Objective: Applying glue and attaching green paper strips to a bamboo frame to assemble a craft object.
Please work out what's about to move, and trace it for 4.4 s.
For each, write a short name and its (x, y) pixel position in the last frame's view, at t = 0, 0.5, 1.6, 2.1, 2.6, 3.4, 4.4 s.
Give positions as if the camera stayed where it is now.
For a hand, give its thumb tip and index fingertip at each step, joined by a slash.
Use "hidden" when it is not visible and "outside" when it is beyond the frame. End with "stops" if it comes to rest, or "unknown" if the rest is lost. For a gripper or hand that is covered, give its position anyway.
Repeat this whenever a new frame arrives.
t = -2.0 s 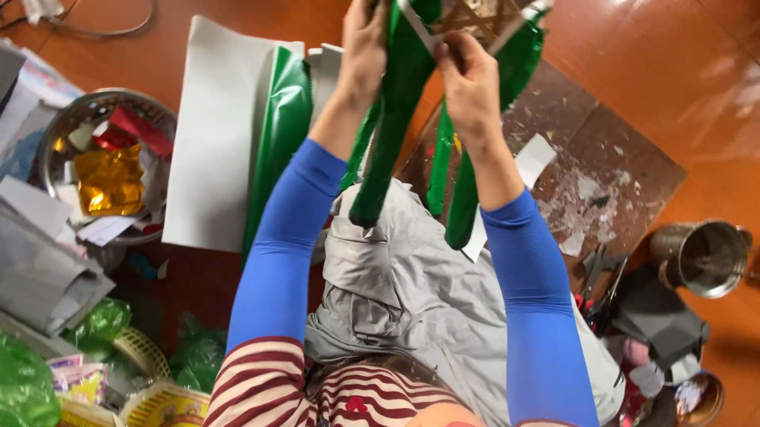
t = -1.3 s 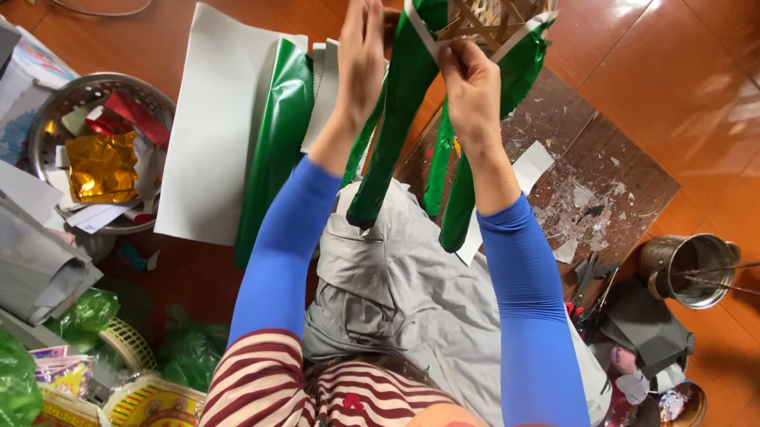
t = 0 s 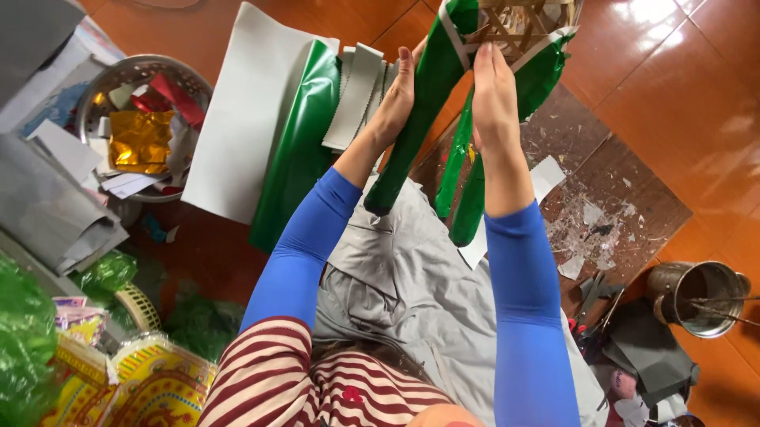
green and white serrated paper strip: (538, 187) (497, 194) (518, 198) (509, 191) (517, 195) (525, 202) (502, 191)
metal glue pot: (697, 298) (697, 298) (759, 345) (701, 318) (657, 297) (618, 236) (618, 236)
glue brush stick: hidden hidden hidden hidden hidden (649, 261) (513, 229)
left hand: (406, 51)/(438, 34) (375, 228)/(381, 249) (461, 224)/(472, 212) (456, 227)/(461, 213) (469, 225)/(471, 214) (479, 227)/(476, 220) (476, 224)/(479, 214)
right hand: (487, 43)/(463, 36) (461, 242)/(478, 235) (680, 313)/(685, 310) (661, 314)/(648, 299) (667, 301)/(656, 287) unknown

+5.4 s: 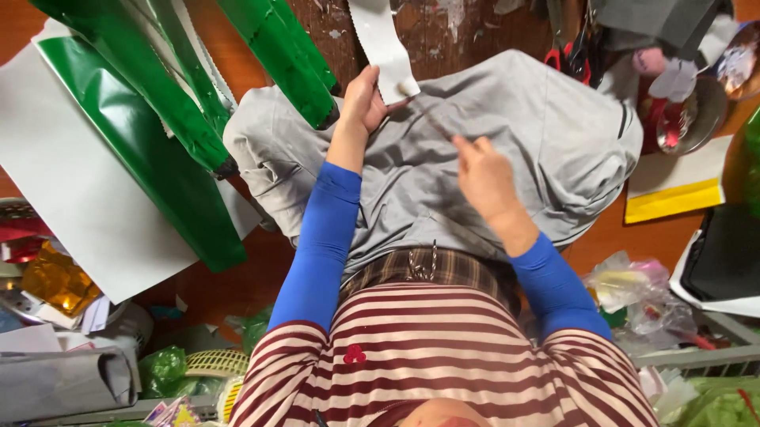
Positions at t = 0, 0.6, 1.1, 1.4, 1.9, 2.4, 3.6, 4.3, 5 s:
bamboo animal frame with green legs: (190, 42) (190, 42) (190, 42) (190, 42) (190, 42) (190, 42) (36, 118) outside (56, 64)
green and white serrated paper strip: (382, 42) (389, 49) (389, 71) (386, 72) (391, 84) (411, 64) (474, 44) (255, 13) (175, 57)
glue brush stick: (430, 119) (440, 74) (389, 9) (407, 19) outside outside stops
left hand: (376, 66)/(393, 61) (382, 97)/(402, 92) (384, 127)/(398, 121) (383, 127)/(399, 119) (393, 130)/(406, 122) (401, 82)/(415, 66) (305, 100)/(246, 61) (228, 93)/(224, 17) (240, 42)/(284, 53)
right hand: (458, 154)/(451, 139) (466, 128)/(454, 95) (411, 51)/(403, 31) (423, 65)/(418, 40) outside (494, 74)/(454, 90) (511, 50)/(505, 2) (284, 3)/outside (83, 34)/(107, 19)

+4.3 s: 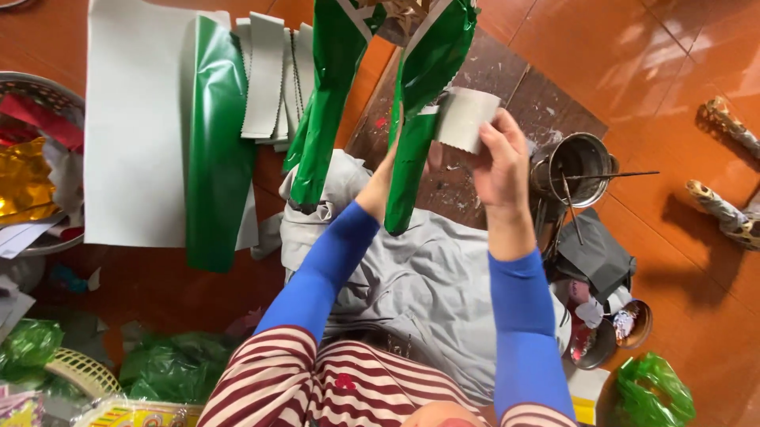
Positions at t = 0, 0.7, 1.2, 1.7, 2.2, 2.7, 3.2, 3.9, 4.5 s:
bamboo animal frame with green legs: (386, 65) (389, 71) (397, 68) (392, 67) (389, 54) (396, 52) (388, 49) (402, 46) (387, 51)
green and white serrated paper strip: (465, 119) (387, 97) (385, 78) (377, 82) (404, 60) (462, 68) (426, 58) (435, 62) (417, 72)
left hand: (418, 139)/(432, 104) (406, 115)/(415, 139) (378, 93)/(406, 77) (370, 90)/(391, 79) (430, 87)/(424, 60) (438, 101)/(464, 45) (443, 105)/(453, 50) (441, 104)/(426, 43) (435, 117)/(393, 67)
right hand: (488, 127)/(478, 116) (409, 65)/(422, 68) (413, 109)/(399, 85) (397, 105)/(409, 80) (466, 94)/(461, 72) (477, 65)/(468, 67) (454, 56)/(440, 53) (461, 61)/(449, 42) (409, 45)/outside

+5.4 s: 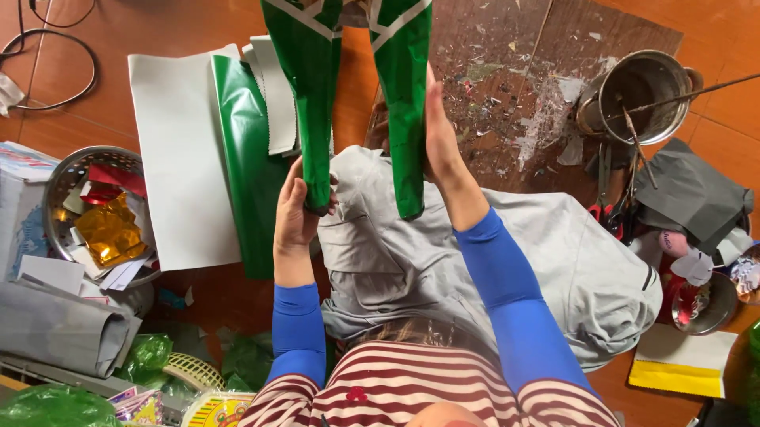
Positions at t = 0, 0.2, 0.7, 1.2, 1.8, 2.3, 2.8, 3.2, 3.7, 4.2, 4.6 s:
bamboo animal frame with green legs: (350, 59) (356, 64) (350, 74) (443, 110) stops
green and white serrated paper strip: (401, 53) (399, 54) (391, 65) hidden hidden hidden hidden hidden hidden hidden hidden
green and white serrated paper strip: (275, 97) (275, 97) (275, 97) (275, 97) (275, 97) (213, 126) (478, 147) (499, 199) (503, 220) (513, 225) (507, 229)
left hand: (297, 181)/(312, 152) (296, 180)/(302, 147) (289, 184)/(301, 162) (263, 176)/(271, 167) (264, 142)/(244, 144) (236, 134)/(230, 124) (421, 222)/(439, 194) (440, 206)/(456, 194) (454, 184)/(462, 164) (455, 195)/(459, 171) (450, 196)/(454, 174)
right hand: (430, 89)/(413, 59) (395, 145)/(412, 87) (385, 169)/(388, 120) (456, 196)/(455, 157) (487, 190)/(477, 185) (486, 194)/(478, 187) (490, 221)/(464, 196) (461, 236)/(456, 206) (460, 251)/(479, 214) (475, 224)/(484, 215) (465, 222)/(471, 210)

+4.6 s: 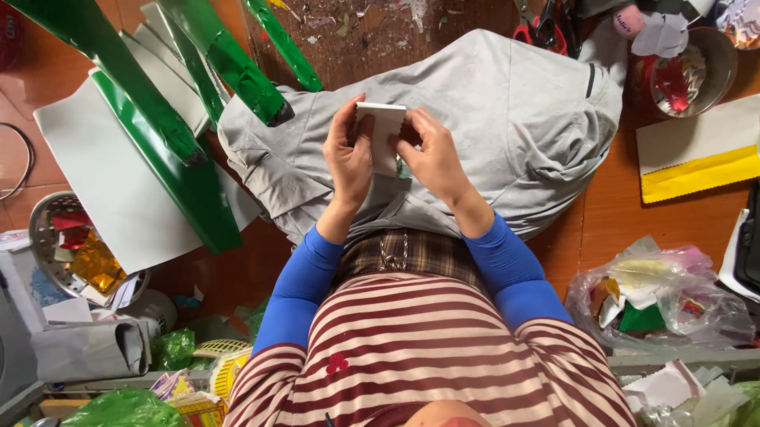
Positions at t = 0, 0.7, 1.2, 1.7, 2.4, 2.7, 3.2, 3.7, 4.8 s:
green and white serrated paper strip: (382, 133) (377, 131) (367, 130) (363, 131) (376, 124) (373, 126) (376, 137) (391, 128) (381, 111)
left hand: (369, 121)/(360, 97) (359, 113)/(355, 96) (346, 112)/(345, 101) (330, 110)/(326, 95) (356, 114)/(355, 101) (361, 116)/(355, 106) (368, 123)/(368, 119) (378, 86)/(379, 66) (367, 69)/(374, 55)
right hand: (395, 140)/(395, 124) (395, 139)/(389, 109) (387, 149)/(379, 116) (385, 145)/(378, 141) (405, 107)/(404, 107) (396, 109)/(396, 109) (394, 121)/(390, 121) (388, 117)/(382, 101) (484, 65)/(495, 75)

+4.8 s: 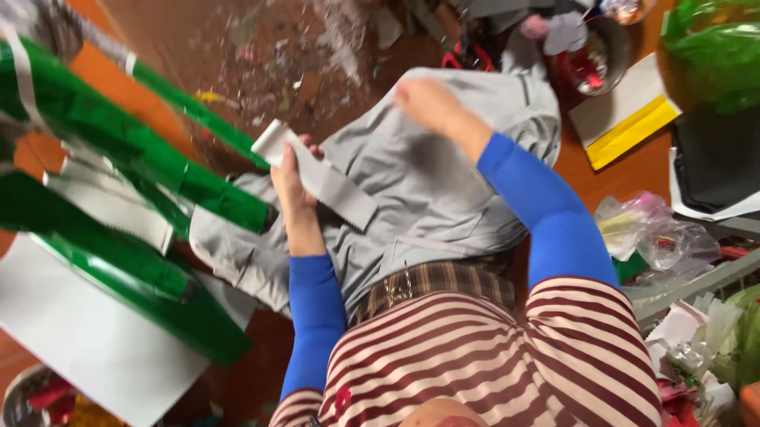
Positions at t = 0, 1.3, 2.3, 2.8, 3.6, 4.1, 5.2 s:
green and white serrated paper strip: (315, 176) (313, 170) (315, 167) (311, 171) (255, 193) (294, 195) (292, 179)
red-handled scissors: (457, 50) (457, 50) (411, 20) (424, 20) (319, 228) (315, 227) (315, 273)
left hand: (286, 143)/(288, 128) (285, 146)/(286, 141) (289, 142)/(280, 131) (287, 147)/(276, 135) (259, 193)/(222, 159) (298, 208)/(283, 170) (278, 169)/(304, 156)
right hand: (391, 101)/(404, 105) (463, 29)/(454, 13) (426, 42)/(425, 25) (406, 15)/outside (360, 240)/(333, 214) (368, 195)/(337, 212) (333, 229)/(318, 230)

